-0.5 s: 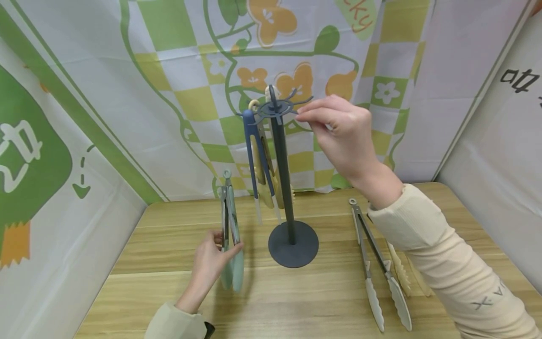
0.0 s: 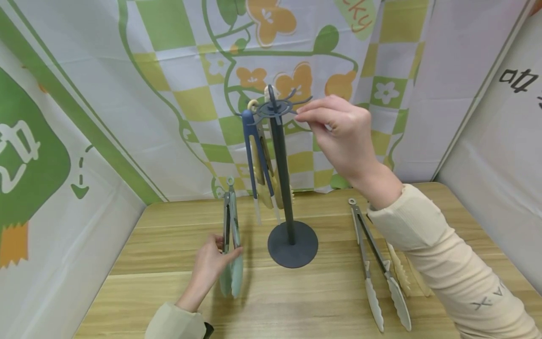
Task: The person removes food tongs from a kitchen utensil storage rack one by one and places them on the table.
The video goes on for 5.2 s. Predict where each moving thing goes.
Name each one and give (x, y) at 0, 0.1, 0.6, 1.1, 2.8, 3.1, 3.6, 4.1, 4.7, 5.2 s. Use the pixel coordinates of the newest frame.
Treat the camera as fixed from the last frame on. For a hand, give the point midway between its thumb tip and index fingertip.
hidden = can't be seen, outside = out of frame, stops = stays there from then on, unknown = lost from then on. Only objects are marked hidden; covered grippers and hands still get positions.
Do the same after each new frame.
mint green tongs: (231, 237) (231, 238) (232, 245) (234, 248) (240, 248) (241, 249) (242, 250) (243, 256) stops
left hand: (227, 243) (227, 243) (227, 249) (229, 254) (234, 255) (234, 255) (235, 256) (236, 250) (245, 215) (254, 200)

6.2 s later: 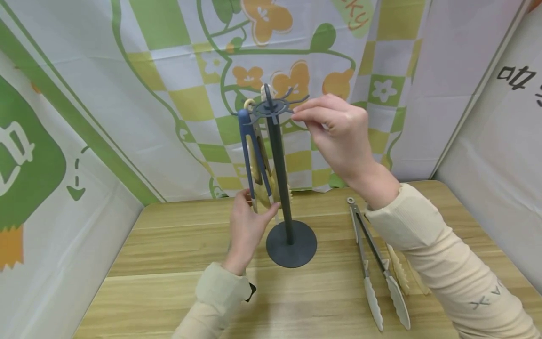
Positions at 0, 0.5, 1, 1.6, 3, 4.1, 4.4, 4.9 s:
blue tongs with pale tips: (257, 168) (256, 167) (255, 167) (251, 168) (245, 167) (248, 169) (246, 169) (243, 168)
left hand: (258, 195) (259, 197) (258, 201) (251, 202) (243, 203) (249, 212) (246, 212) (241, 209)

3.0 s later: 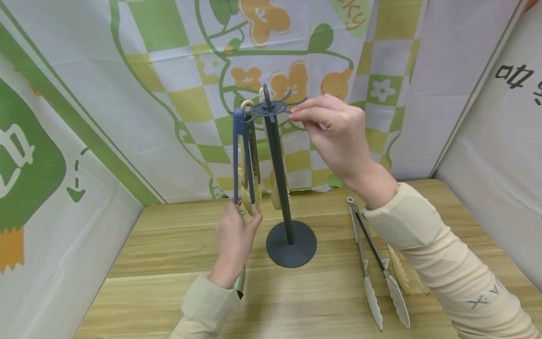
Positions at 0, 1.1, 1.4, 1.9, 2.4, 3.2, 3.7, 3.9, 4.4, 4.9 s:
blue tongs with pale tips: (243, 168) (246, 169) (244, 169) (241, 168) (237, 168) (229, 167) (221, 167) (218, 167) (212, 174) (211, 180)
left hand: (242, 204) (248, 212) (246, 212) (241, 209) (236, 208) (227, 207) (224, 207) (224, 207) (219, 211) (216, 215)

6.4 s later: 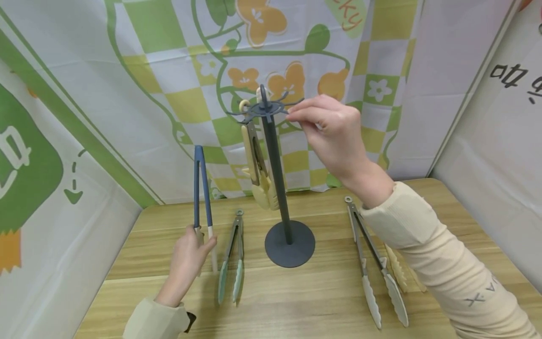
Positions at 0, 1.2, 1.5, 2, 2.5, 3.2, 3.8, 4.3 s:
blue tongs with pale tips: (202, 205) (201, 224) (201, 230) (203, 236) (203, 245) (205, 254) (207, 260) (208, 260)
left hand: (202, 232) (197, 247) (198, 254) (196, 256) (199, 266) (199, 275) stops

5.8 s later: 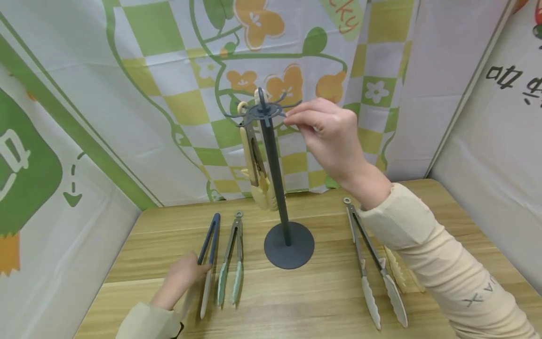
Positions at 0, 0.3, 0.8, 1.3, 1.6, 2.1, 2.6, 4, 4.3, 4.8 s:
yellow and steel tongs: (254, 161) (254, 161) (254, 161) (254, 161) (254, 161) (254, 161) (249, 163) (245, 166) stops
left hand: (198, 263) (209, 238) (228, 212) (237, 195) (242, 187) (247, 185) (251, 183) (252, 192) stops
right hand: (283, 119) (282, 119) (283, 119) (284, 118) (286, 117) (287, 115) (287, 113) (286, 109) stops

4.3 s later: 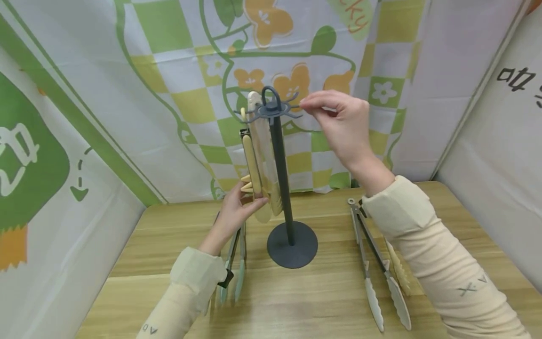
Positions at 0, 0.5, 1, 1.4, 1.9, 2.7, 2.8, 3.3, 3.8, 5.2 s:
yellow and steel tongs: (252, 165) (250, 167) (249, 168) (247, 165) (243, 163) (232, 173) (231, 174) (230, 183) (225, 193) (209, 212)
left hand: (257, 191) (256, 193) (253, 196) (252, 193) (249, 191) (238, 198) (237, 199) (233, 205) (227, 214) (204, 229)

